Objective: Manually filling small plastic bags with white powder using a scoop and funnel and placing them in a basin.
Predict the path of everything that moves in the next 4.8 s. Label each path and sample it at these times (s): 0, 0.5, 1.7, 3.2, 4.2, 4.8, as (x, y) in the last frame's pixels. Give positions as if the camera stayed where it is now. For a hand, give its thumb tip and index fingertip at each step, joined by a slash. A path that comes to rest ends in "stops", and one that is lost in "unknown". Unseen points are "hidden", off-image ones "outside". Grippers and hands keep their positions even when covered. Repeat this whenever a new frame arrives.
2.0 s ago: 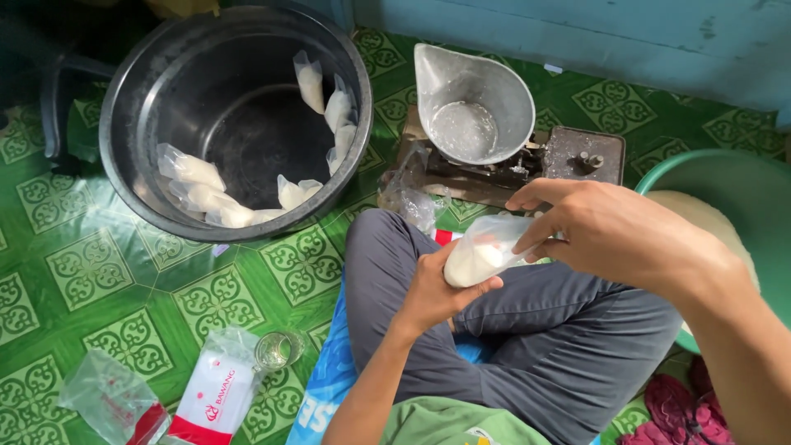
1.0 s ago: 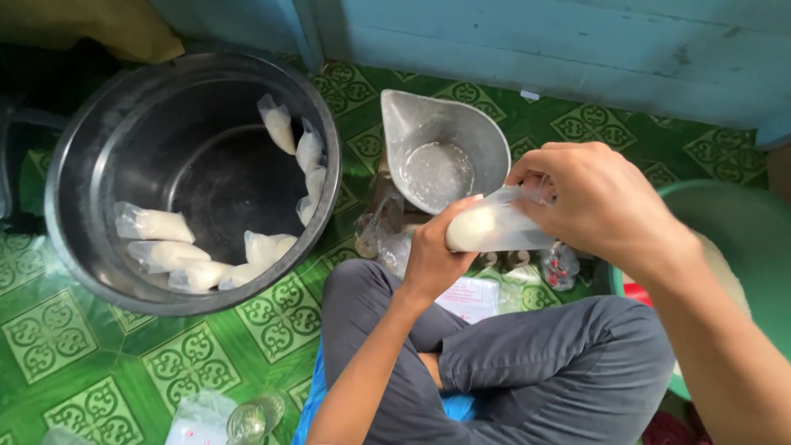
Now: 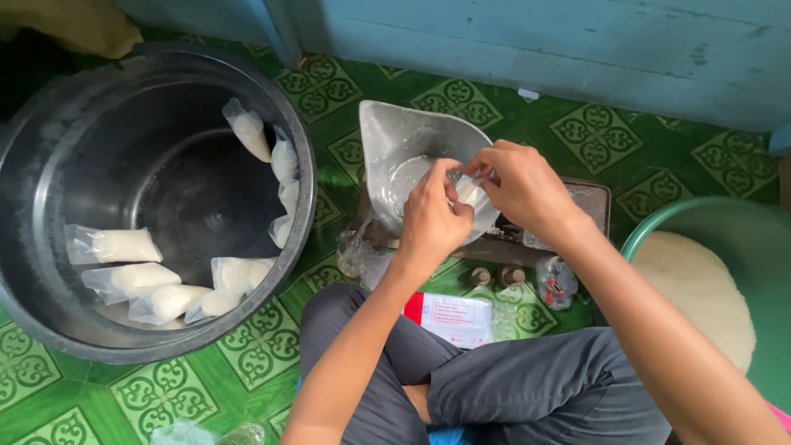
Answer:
red plastic cup: (638, 317) (638, 317) (638, 317) (638, 317) (643, 322) (671, 290)
left hand: (458, 206)/(458, 169) (459, 203)/(461, 172) (473, 231)/(458, 194) (544, 443)/(499, 391) outside/(500, 393) (499, 427)/(461, 380)
right hand: (487, 184)/(475, 171) (483, 190)/(476, 182) (513, 201)/(523, 192) (623, 434)/(705, 427) (671, 348)/(675, 331) (683, 318)/(698, 293)

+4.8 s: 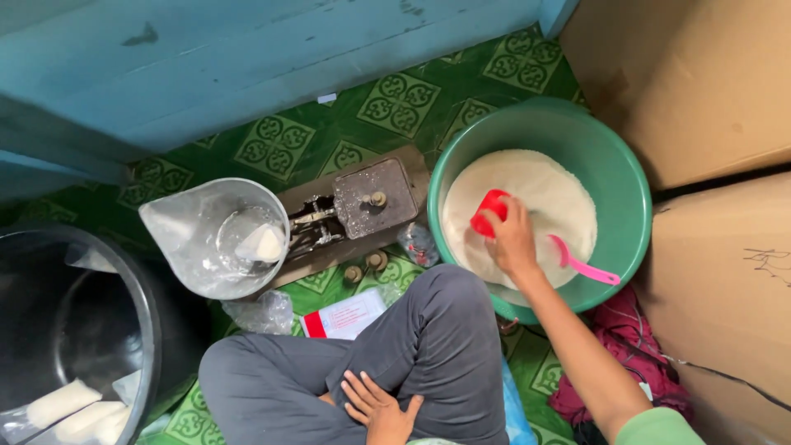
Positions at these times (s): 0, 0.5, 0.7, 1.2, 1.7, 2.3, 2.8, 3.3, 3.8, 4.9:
red plastic cup: (491, 211) (498, 212) (502, 213) (503, 204) (450, 200) (299, 236) (263, 243) (253, 247) (246, 245) (243, 244)
left hand: (420, 394)/(361, 377) (421, 393)/(363, 376) (419, 394)/(362, 377) (422, 393)/(364, 375) (419, 396)/(363, 375) (394, 413)/(360, 376) stops
right hand: (489, 238)/(484, 214) (493, 221)/(509, 193) (503, 223)/(515, 197) (507, 218)/(518, 189) (446, 222)/(454, 188) (269, 272)/(267, 231) (237, 289)/(221, 247) (231, 296)/(209, 256) (224, 294)/(198, 259) (219, 293)/(195, 257)

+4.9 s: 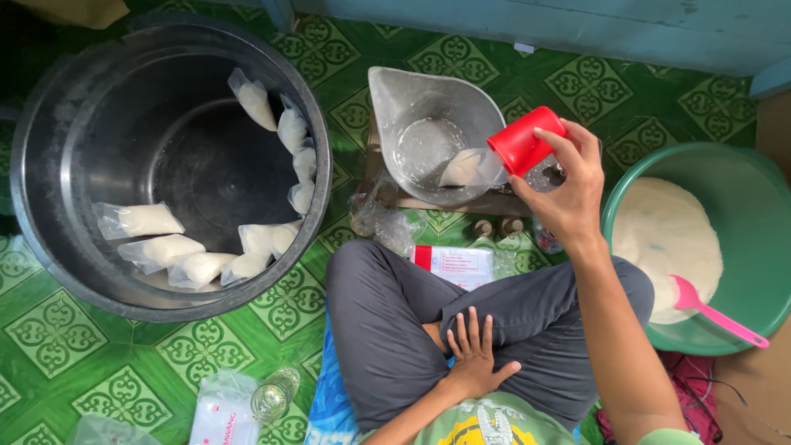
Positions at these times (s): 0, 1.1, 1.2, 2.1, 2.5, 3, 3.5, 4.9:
red plastic cup: (526, 141) (524, 139) (523, 139) (527, 141) (560, 149) (714, 197) (706, 237) (742, 246)
right hand: (515, 178)/(539, 130) (512, 180)/(532, 130) (511, 178)/(531, 130) (515, 174)/(546, 128) (565, 175)/(592, 134) (714, 222)/(750, 197) (681, 254)/(708, 228) (752, 254)/(761, 236)

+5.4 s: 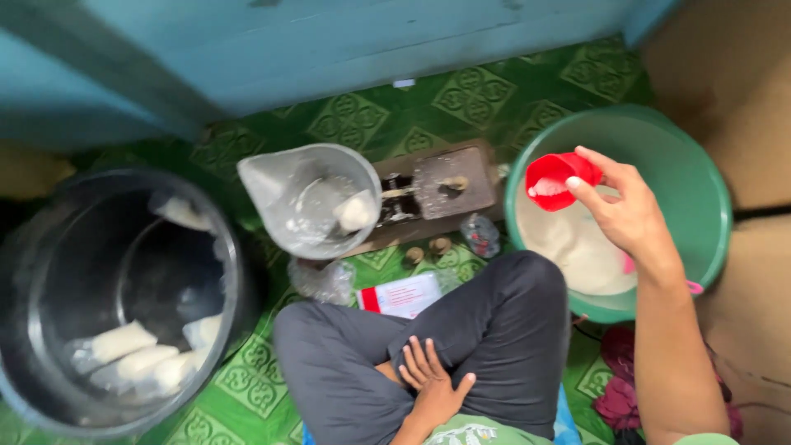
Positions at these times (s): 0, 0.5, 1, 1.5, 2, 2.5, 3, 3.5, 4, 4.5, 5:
red plastic cup: (561, 179) (433, 182) (370, 187) (360, 189) (359, 187) (358, 187) (358, 186) (382, 181) (532, 172) (586, 219) (544, 233)
right hand: (573, 186)/(582, 153) (416, 205)/(425, 158) (346, 227)/(342, 175) (340, 234)/(326, 184) (340, 232)/(325, 183) (339, 233)/(320, 184) (339, 231)/(319, 185) (362, 209)/(368, 164) (531, 191)/(548, 156) (572, 235)/(597, 207) (565, 234)/(571, 234)

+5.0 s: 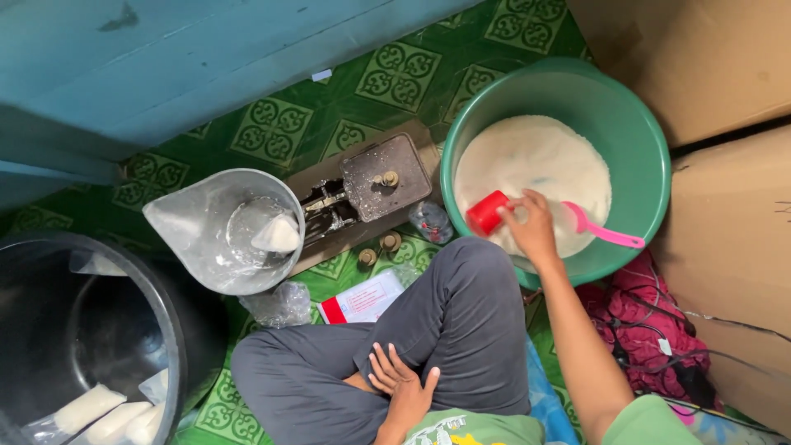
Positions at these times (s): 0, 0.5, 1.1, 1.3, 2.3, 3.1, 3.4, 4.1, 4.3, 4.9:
small clear plastic bag of white powder: (278, 234) (278, 234) (278, 234) (283, 243) (256, 364) outside outside outside outside outside
left hand: (437, 369)/(389, 349) (439, 366)/(391, 347) (435, 373)/(397, 346) (429, 377)/(395, 346) (301, 434)/outside outside outside outside outside outside
right hand: (502, 213)/(509, 211) (507, 201)/(510, 178) (261, 245)/(244, 235) (261, 240)/(248, 233) (195, 409)/(188, 400) outside outside outside outside outside

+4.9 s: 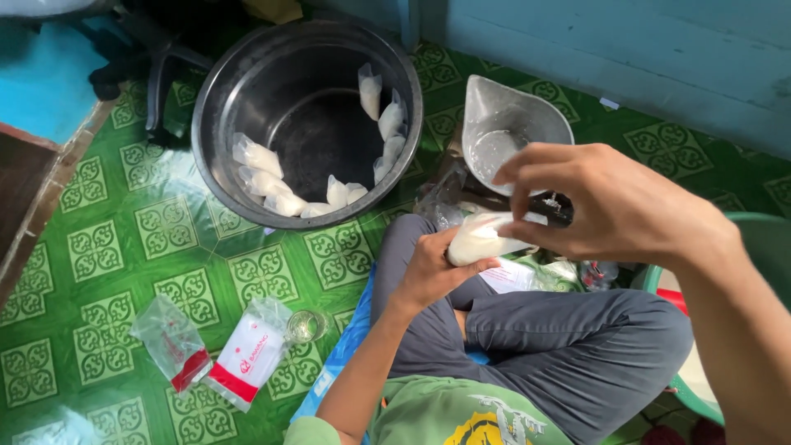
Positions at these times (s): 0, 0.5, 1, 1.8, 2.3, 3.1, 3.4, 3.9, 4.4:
small clear plastic bag of white powder: (487, 237) (491, 206) (520, 169) (538, 153) (543, 155) (537, 160) (541, 155) (549, 155) (549, 155)
left hand: (493, 267)/(483, 238) (494, 219)/(485, 177) (524, 179)/(479, 132) (522, 152)/(521, 121) (531, 156)/(526, 118) (531, 156)/(526, 122) (532, 155)/(526, 120) (537, 163)/(533, 131) (437, 284)/(433, 289)
right hand: (515, 236)/(532, 222) (526, 184)/(520, 175) (532, 143)/(526, 141) (563, 133)/(552, 136) (563, 147)/(561, 141) (560, 156)/(556, 145) (565, 144)/(558, 142) (651, 165)/(656, 159) (702, 281)/(707, 275)

